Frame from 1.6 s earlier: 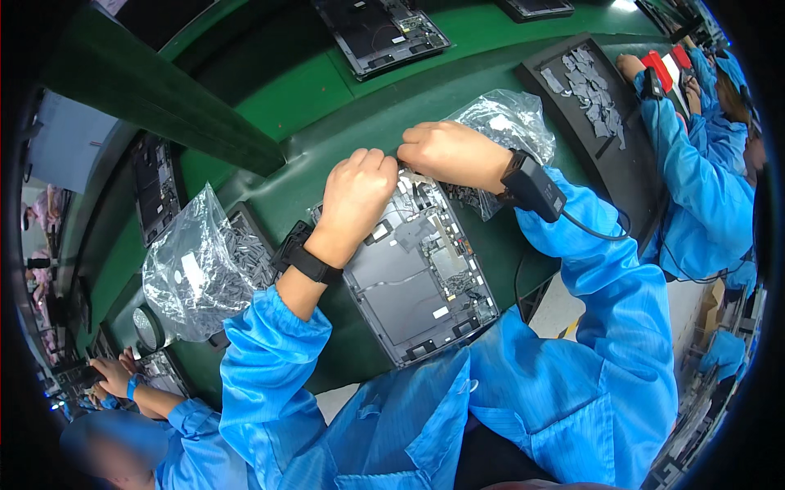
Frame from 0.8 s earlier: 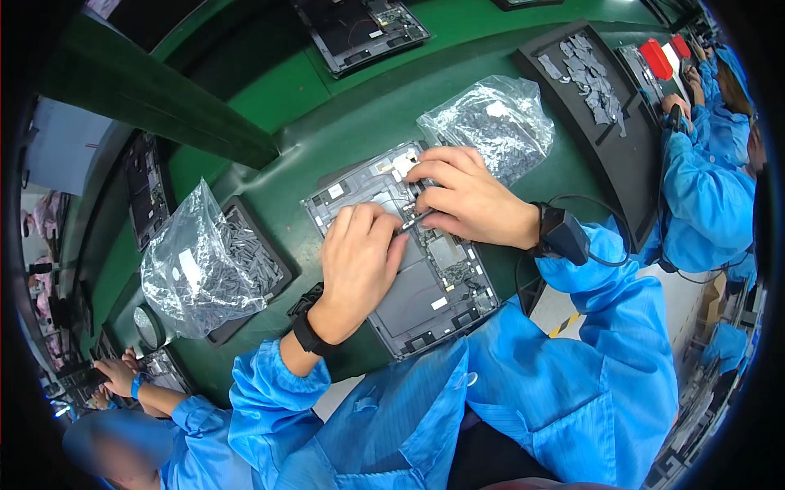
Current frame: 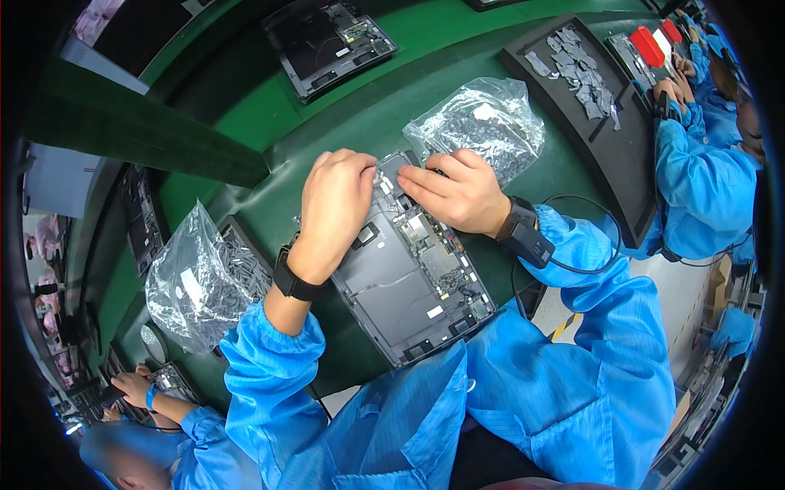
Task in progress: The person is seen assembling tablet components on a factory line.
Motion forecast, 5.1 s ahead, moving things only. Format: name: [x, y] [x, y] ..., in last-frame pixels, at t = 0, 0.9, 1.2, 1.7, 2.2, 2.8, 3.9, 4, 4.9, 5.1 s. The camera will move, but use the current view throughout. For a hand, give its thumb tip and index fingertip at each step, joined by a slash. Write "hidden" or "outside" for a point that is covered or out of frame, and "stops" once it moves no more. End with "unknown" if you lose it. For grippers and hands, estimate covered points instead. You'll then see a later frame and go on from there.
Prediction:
open tablet chassis: [399, 263] [399, 263] [399, 263] [399, 263] [399, 263] [394, 262] [345, 23] [333, 29] [322, 42] [322, 42]
left hand: [368, 168]/[369, 161] [367, 177]/[376, 162] [366, 178]/[379, 161] [365, 202]/[362, 196] [350, 261]/[344, 225] [377, 318]/[364, 283] [352, 288]/[360, 264] [353, 287]/[360, 265] [383, 252]/[393, 234] [418, 206]/[430, 189]
right hand: [423, 192]/[404, 178] [420, 192]/[402, 182] [431, 188]/[401, 175] [434, 183]/[402, 170] [437, 200]/[403, 181] [464, 284]/[469, 227] [392, 17]/[387, 21] [383, 22]/[383, 28] outside outside

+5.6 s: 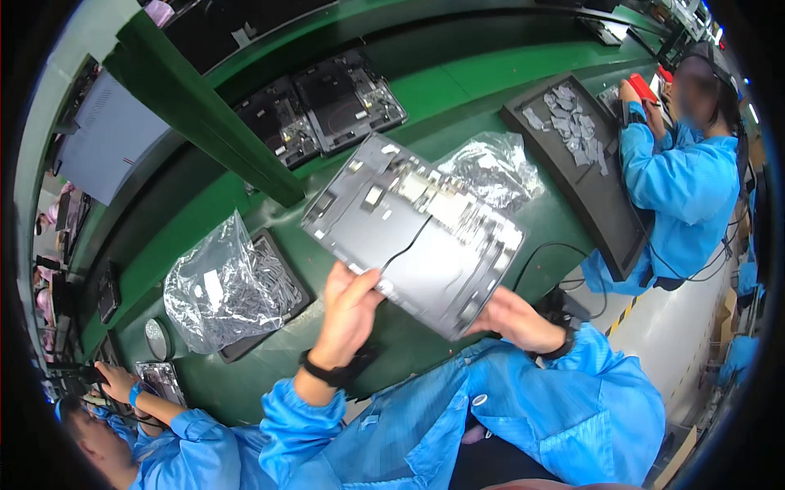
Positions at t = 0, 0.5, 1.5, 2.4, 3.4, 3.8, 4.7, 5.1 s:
open tablet chassis: [412, 235] [396, 285] stops
left hand: [378, 269]/[371, 241] [359, 313]/[350, 287] [274, 285]/[272, 283] [377, 284]/[373, 279] [370, 280]/[369, 258] [376, 243]/[374, 217] [380, 206]/[376, 210] [374, 218]/[376, 215]
right hand: [491, 307]/[470, 291] [412, 231]/[402, 217] [441, 194]/[436, 189] [404, 196]/[404, 193] [407, 206]/[394, 189] [409, 239]/[400, 230] [398, 200]/[393, 196] [404, 203]/[407, 198]

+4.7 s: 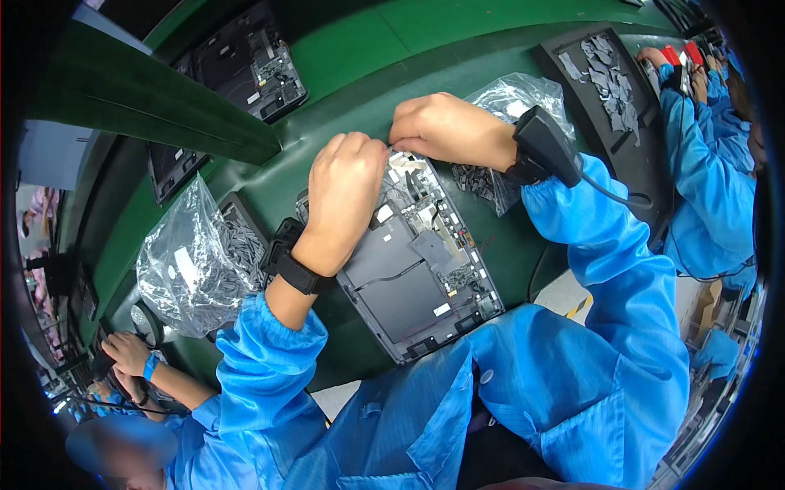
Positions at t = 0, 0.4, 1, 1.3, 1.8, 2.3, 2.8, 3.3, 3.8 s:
small gray plastic cover plate: [430, 249] [430, 249] [430, 249] [430, 249] [435, 247] [411, 179] [399, 155] [398, 158] hidden
left hand: [380, 156]/[374, 160] [371, 170]/[374, 167] [375, 164]/[374, 157] [379, 204]/[380, 191] [424, 252]/[409, 229] [378, 170]/[373, 167] [376, 155]/[372, 152] [373, 170]/[375, 153] [348, 296]/[332, 263]
right hand: [403, 147]/[397, 142] [410, 151]/[414, 145] [410, 146]/[406, 139] [411, 151]/[412, 143] [450, 155]/[435, 146] [447, 200]/[428, 186] [431, 181]/[413, 165] [431, 193]/[411, 168] [473, 265]/[474, 212]

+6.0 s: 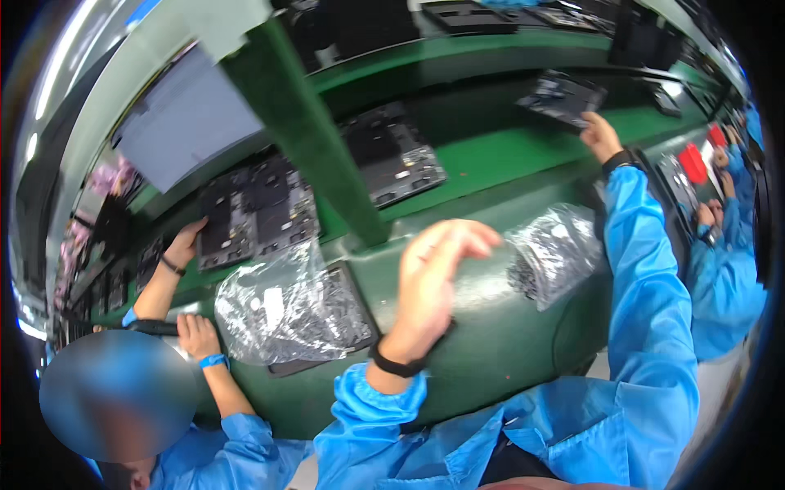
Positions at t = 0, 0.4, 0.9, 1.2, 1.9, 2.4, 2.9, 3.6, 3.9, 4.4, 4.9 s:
open tablet chassis: [562, 98] [530, 267] [491, 318] [483, 339] [488, 314] [475, 322] stops
left hand: [478, 230]/[498, 264] [442, 245]/[450, 234] [440, 314]/[446, 293] [453, 322]/[463, 277] [344, 276]/[346, 260] [339, 275]/[339, 271] [482, 258]/[482, 251] [467, 256]/[464, 250] [489, 270]/[490, 263] [492, 261]/[492, 253] [476, 269]/[474, 264]
right hand: [616, 124]/[617, 120] [581, 296]/[570, 261] [538, 354]/[531, 319] [594, 308]/[602, 264] [538, 310]/[525, 298] [549, 282]/[550, 278] [531, 262]/[530, 258] [509, 264]/[512, 260] [516, 233]/[512, 228] [506, 243]/[505, 241] [504, 248]/[505, 241]

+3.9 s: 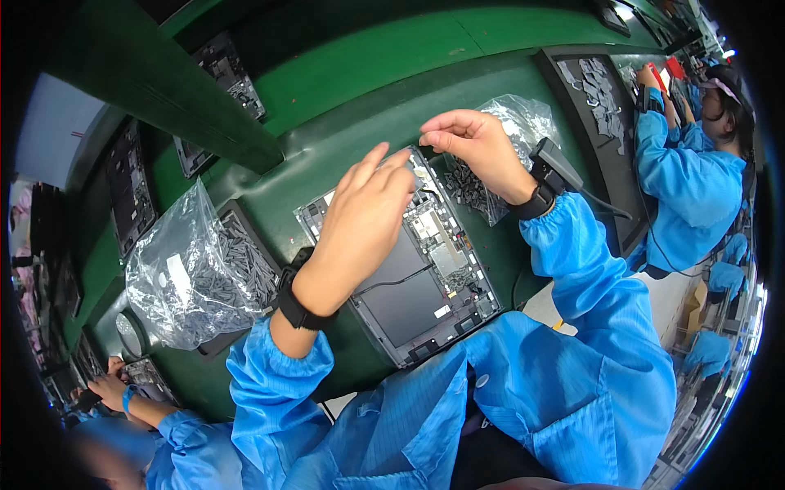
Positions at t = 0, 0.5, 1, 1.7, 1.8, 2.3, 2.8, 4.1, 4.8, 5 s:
small gray plastic cover plate: [404, 200] [404, 200] [404, 200] [404, 200] [404, 200] [404, 200] [404, 200] [400, 197] [406, 170] [408, 166]
left hand: [403, 191]/[401, 182] [404, 179]/[402, 169] [385, 193]/[381, 188] [370, 184]/[367, 156] [379, 194]/[374, 160] [379, 162]/[376, 140] [381, 164]/[378, 160] [376, 206]/[370, 193] [401, 173]/[388, 190] [384, 156]/[373, 159]
right hand: [429, 136]/[423, 132] [418, 151]/[416, 149] [417, 158]/[417, 148] [414, 168]/[404, 155] [410, 176]/[402, 162] [416, 159]/[415, 149] [407, 160]/[407, 153] [418, 196]/[420, 185] [438, 200]/[423, 188] [439, 190]/[426, 176]

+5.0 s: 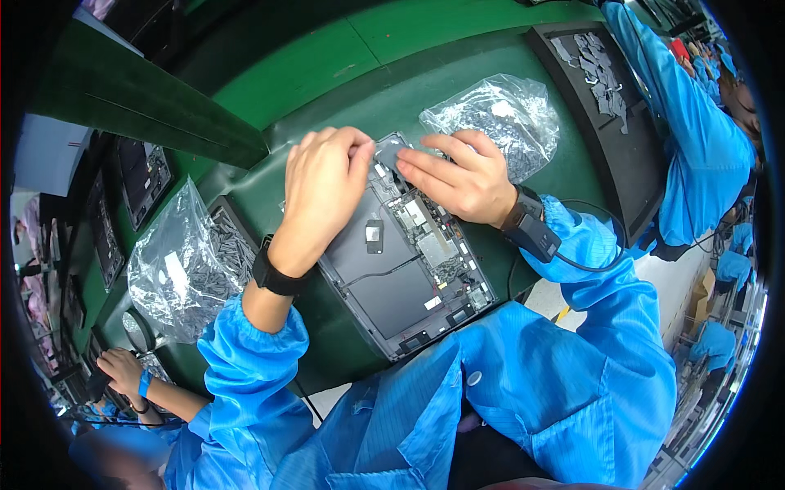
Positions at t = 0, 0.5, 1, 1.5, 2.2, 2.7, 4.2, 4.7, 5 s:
open tablet chassis: [392, 251] [392, 251] [392, 251] [392, 251] [382, 252] [352, 60] [277, 22] stops
left hand: [367, 145]/[356, 147] [363, 154]/[361, 149] [364, 151]/[364, 148] [350, 167]/[358, 146] [364, 298]/[356, 265] [289, 236]/[292, 208] [243, 270]/[252, 273] [384, 237]/[396, 235] [368, 233]/[379, 244]
right hand: [426, 177]/[411, 162] [422, 180]/[403, 165] [421, 178]/[408, 165] [418, 188]/[412, 177] [455, 258]/[452, 200] [418, 30]/[401, 29] [455, 126]/[453, 114] [397, 228]/[390, 221] [411, 155]/[395, 147]

